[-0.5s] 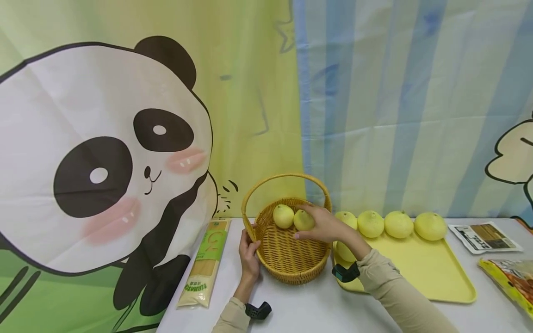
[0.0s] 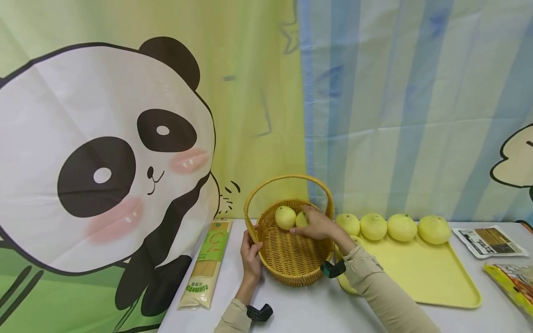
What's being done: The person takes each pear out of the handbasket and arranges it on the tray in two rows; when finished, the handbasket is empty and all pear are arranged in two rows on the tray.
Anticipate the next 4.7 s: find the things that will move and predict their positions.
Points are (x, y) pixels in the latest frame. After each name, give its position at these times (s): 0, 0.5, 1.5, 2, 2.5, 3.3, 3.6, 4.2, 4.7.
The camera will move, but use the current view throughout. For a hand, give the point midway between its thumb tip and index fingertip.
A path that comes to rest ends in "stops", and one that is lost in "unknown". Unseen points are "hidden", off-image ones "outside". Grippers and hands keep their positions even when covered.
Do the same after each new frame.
yellow pear: (305, 220) (304, 221) (302, 229) (298, 231) (305, 234) (370, 235) (382, 241) (383, 249) (383, 249)
right hand: (295, 217) (294, 219) (294, 228) (289, 230) (299, 234) (365, 232) (377, 235) (377, 242) (381, 242)

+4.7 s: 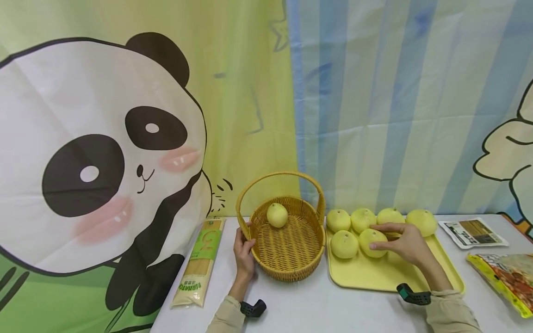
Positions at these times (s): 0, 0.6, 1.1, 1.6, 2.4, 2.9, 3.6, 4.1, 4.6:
yellow pear: (277, 215) (277, 215) (277, 215) (277, 215) (276, 215) (279, 224) (291, 222) (326, 219) (388, 217)
right hand: (371, 237) (353, 228) (304, 229) (280, 207) (270, 216) (270, 223) (280, 222) (317, 217) (382, 210)

